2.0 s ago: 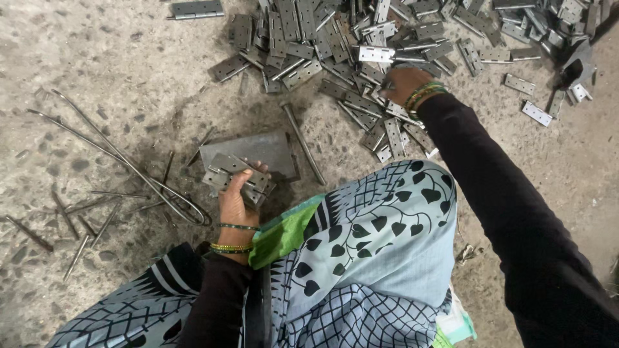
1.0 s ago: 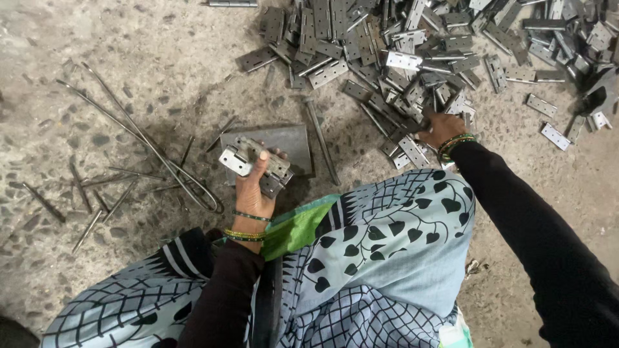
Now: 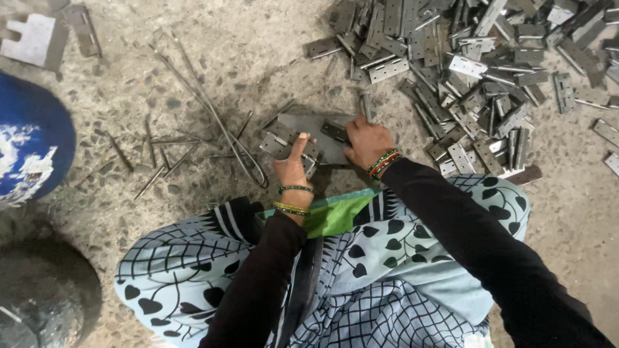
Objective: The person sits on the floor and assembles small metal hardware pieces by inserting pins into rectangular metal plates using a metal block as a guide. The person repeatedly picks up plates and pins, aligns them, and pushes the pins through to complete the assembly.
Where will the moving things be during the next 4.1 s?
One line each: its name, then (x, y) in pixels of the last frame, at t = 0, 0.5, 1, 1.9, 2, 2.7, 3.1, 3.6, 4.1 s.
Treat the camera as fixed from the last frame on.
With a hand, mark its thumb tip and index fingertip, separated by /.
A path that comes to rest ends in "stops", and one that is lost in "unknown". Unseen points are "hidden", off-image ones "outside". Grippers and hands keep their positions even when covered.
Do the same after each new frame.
bunch of steel hinges: (289, 145) (302, 146) (302, 153) (288, 148) (287, 144) (294, 147) (289, 143) (317, 142) (321, 140)
steel rod tool: (368, 108) (368, 108) (368, 108) (368, 108) (368, 108) (368, 108) (368, 108) (363, 138) (416, 116)
steel hinge: (337, 132) (311, 148) hidden hidden hidden hidden hidden hidden hidden
steel hinge: hidden hidden (409, 93) (332, 132) (325, 116) (318, 130) hidden hidden hidden
left hand: (302, 136)/(294, 144) (311, 143)/(308, 134) (312, 138)/(312, 133) (301, 135)/(297, 137) (301, 134)/(297, 140) (301, 139)/(297, 136) (302, 138)/(302, 138) (336, 155)/(326, 132) (339, 151)/(330, 128)
right hand: (344, 151)/(350, 129) (343, 127)/(348, 104) (414, 100)/(419, 100) (327, 128)/(336, 122) (327, 126)/(333, 123) (325, 125)/(327, 119) (313, 162)/(310, 151) (365, 142)/(372, 141) (406, 134)/(396, 110)

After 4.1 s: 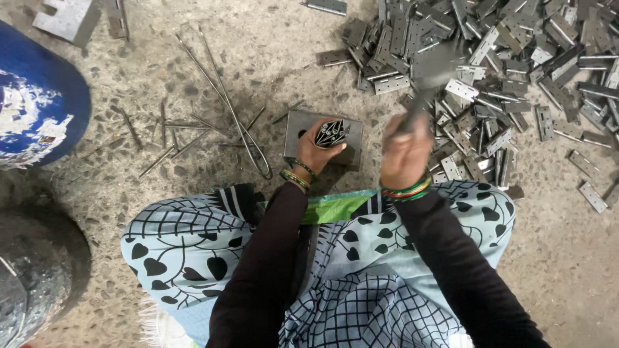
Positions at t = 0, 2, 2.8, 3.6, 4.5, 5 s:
steel rod tool: (422, 99) (375, 138) stops
steel hinge: hidden (471, 154) (337, 139) (313, 137) (296, 142) (297, 149)
steel hinge: hidden hidden hidden (432, 120) (343, 118) (317, 135)
left hand: (345, 145)/(338, 123) (287, 126)/(276, 92) (305, 136)/(291, 140) (318, 122)/(323, 122) (305, 124)/(312, 128) (321, 133)/(306, 135)
right hand: (411, 117)/(403, 99) (462, 162)/(482, 165) (337, 138)/(342, 142) (427, 125)/(437, 128) (349, 120)/(355, 126) (333, 141)/(343, 145)

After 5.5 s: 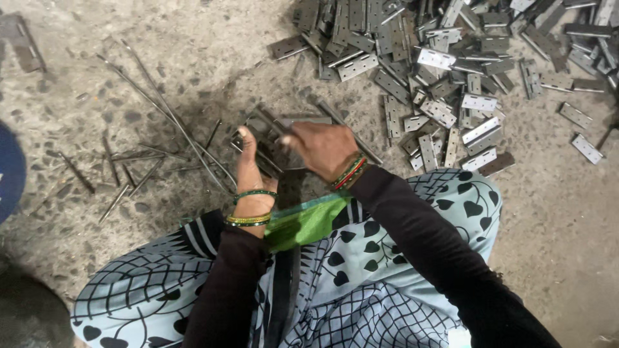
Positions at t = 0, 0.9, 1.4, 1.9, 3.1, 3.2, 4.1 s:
steel hinge: (251, 157) (261, 150) (265, 149) (257, 147) (255, 139) (250, 138) (251, 147)
steel hinge: hidden (351, 65) (316, 124) (291, 140) hidden hidden hidden
steel hinge: hidden hidden hidden hidden (343, 56) (341, 41) (280, 139)
left hand: (246, 132)/(268, 132) (260, 131)/(267, 132) (274, 134)/(262, 141) (281, 139)/(270, 131) (276, 133)/(275, 130) (271, 133)/(269, 128) (276, 137)/(266, 134)
right hand: (290, 140)/(300, 136) (355, 94)/(355, 77) (318, 124)/(325, 139) (306, 132)/(312, 124) (354, 64)/(349, 67) (351, 78)/(344, 66) (294, 132)/(298, 123)

